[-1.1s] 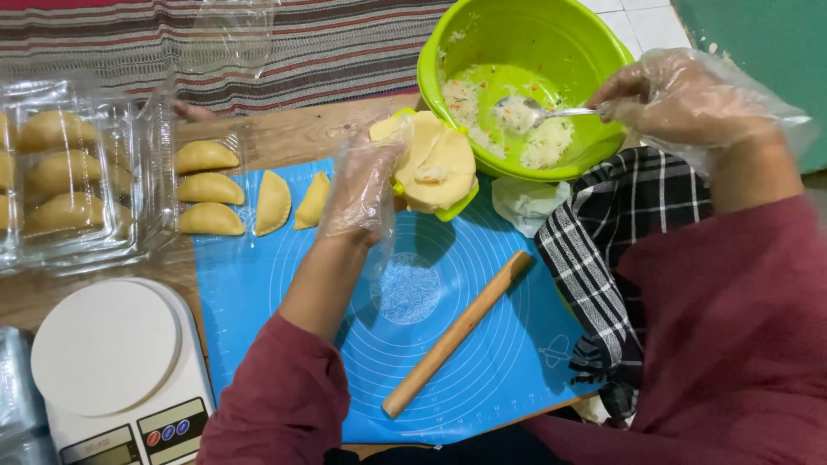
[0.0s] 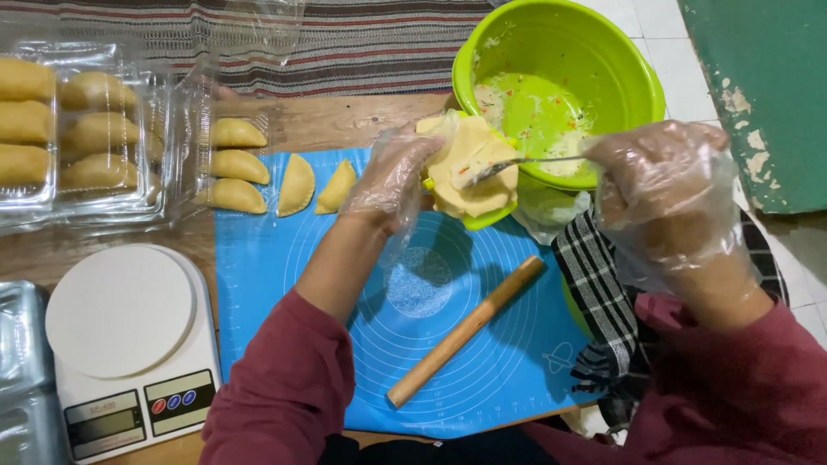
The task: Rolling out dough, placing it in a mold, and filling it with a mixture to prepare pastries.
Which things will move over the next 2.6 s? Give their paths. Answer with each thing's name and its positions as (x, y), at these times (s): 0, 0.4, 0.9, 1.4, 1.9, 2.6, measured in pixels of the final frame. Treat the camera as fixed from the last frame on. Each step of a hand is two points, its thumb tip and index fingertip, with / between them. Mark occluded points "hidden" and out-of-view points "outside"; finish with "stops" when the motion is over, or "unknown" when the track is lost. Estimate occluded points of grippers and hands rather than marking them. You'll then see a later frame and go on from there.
metal spoon: (519, 161) (529, 138) (549, 140) (565, 153) (538, 278) (538, 278)
green pastry mold lined with dough: (472, 172) (474, 176) (477, 176) (471, 196) (440, 366) (381, 323)
left hand: (446, 142)/(449, 133) (455, 151)/(462, 137) (452, 146)/(460, 135) (445, 166)/(454, 153) (419, 355)/(440, 269) (365, 309)/(361, 252)
right hand: (614, 166)/(590, 150) (641, 137)/(607, 132) (634, 146)/(618, 140) (619, 154)/(602, 152) (498, 279)/(505, 279) (405, 291)/(411, 283)

